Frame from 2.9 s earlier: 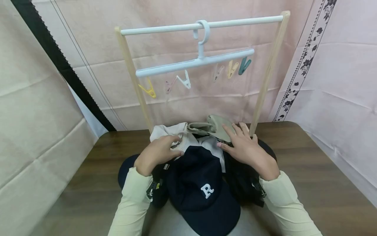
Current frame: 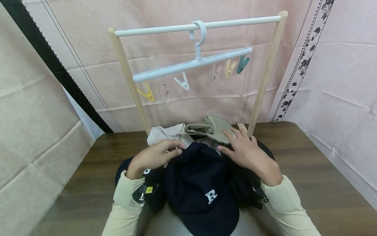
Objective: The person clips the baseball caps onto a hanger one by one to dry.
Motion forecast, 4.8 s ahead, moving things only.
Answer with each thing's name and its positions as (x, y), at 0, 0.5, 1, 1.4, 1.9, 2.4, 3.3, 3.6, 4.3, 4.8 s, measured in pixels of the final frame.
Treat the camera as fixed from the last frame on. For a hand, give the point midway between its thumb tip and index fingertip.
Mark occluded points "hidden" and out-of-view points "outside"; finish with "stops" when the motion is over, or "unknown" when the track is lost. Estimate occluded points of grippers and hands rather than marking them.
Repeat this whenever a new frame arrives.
navy baseball cap with white R: (201, 187) (202, 185) (200, 181) (192, 176) (194, 180) (195, 177) (194, 178) (194, 180) (204, 191) (205, 183)
left hand: (183, 152) (186, 148) (186, 145) (185, 141) (187, 137) (184, 137) (186, 139) (191, 140) (198, 158) (199, 147)
right hand: (219, 138) (214, 135) (208, 142) (208, 143) (212, 150) (210, 140) (211, 171) (214, 171) (214, 167) (211, 160)

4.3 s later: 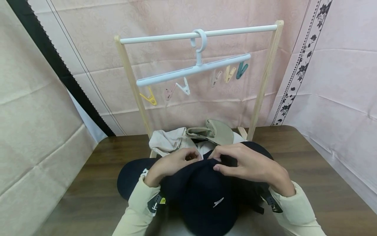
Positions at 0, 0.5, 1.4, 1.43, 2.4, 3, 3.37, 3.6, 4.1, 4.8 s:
navy baseball cap with white R: (205, 192) (205, 183) (203, 178) (203, 178) (203, 174) (203, 180) (204, 180) (205, 181) (202, 170) (204, 161)
left hand: (199, 160) (200, 149) (202, 151) (202, 151) (198, 155) (200, 160) (201, 160) (200, 156) (193, 136) (183, 127)
right hand: (214, 168) (211, 161) (205, 153) (205, 153) (205, 155) (206, 158) (207, 160) (206, 157) (197, 142) (198, 133)

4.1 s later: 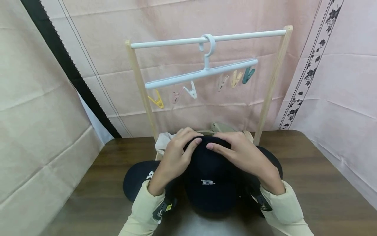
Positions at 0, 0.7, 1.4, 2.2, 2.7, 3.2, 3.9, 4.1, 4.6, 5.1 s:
navy baseball cap with white R: (211, 174) (213, 164) (215, 164) (218, 165) (219, 165) (219, 164) (220, 161) stops
light blue hanger with colored clips: (206, 73) (206, 73) (206, 73) (206, 73) (205, 74) (201, 76) (187, 79) (188, 79) (190, 78) (187, 79)
left hand: (201, 139) (191, 130) (186, 105) (188, 85) (185, 82) (182, 87) (170, 93) (173, 93) (184, 92) (181, 93)
right hand: (206, 145) (206, 136) (207, 135) (209, 136) (209, 136) (210, 135) (217, 133) (219, 132) (219, 131) (216, 130)

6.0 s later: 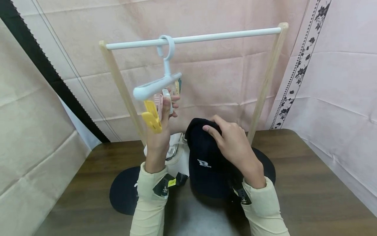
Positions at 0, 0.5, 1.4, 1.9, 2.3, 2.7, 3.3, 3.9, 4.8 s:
navy baseball cap with white R: (210, 158) (205, 158) (190, 150) (192, 146) (191, 145) (190, 145) (191, 143) (190, 139) (187, 143)
right hand: (204, 129) (201, 129) (185, 122) (182, 115) (180, 116) (177, 115) (177, 115) (178, 111) (182, 113)

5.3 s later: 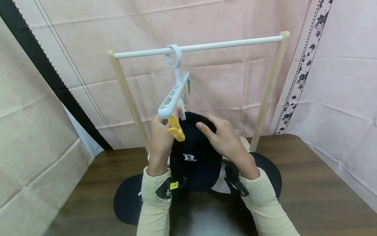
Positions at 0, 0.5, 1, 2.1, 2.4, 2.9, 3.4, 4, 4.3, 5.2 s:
navy baseball cap with white R: (197, 151) (207, 151) (218, 150) (204, 149) stops
black baseball cap with white lettering: (263, 178) (263, 178) (263, 178) (262, 193) (263, 190) (259, 191) (259, 192) (260, 192) (260, 195) (264, 198)
left hand: (179, 107) (182, 109) (184, 112) (179, 115) (177, 119) (179, 117) (169, 111) (167, 108) (174, 110) (176, 108)
right hand: (196, 123) (211, 126) (222, 131) (234, 173) (243, 185) (245, 198) (244, 198) (242, 194) (239, 194) (240, 178)

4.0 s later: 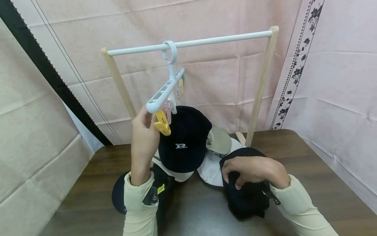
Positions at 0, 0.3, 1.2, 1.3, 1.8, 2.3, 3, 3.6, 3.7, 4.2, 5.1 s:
black baseball cap with white lettering: (245, 183) (245, 186) (247, 188) (246, 187) (235, 185) (237, 182) (239, 177) (235, 178) (230, 174) (218, 180) (201, 172)
left hand: (158, 102) (165, 104) (167, 102) (167, 102) (168, 102) (168, 102) (171, 103) stops
right hand: (232, 187) (230, 186) (230, 171) (230, 169) (232, 161) (231, 157) (230, 156) (230, 161) (228, 157) (217, 154) (197, 147)

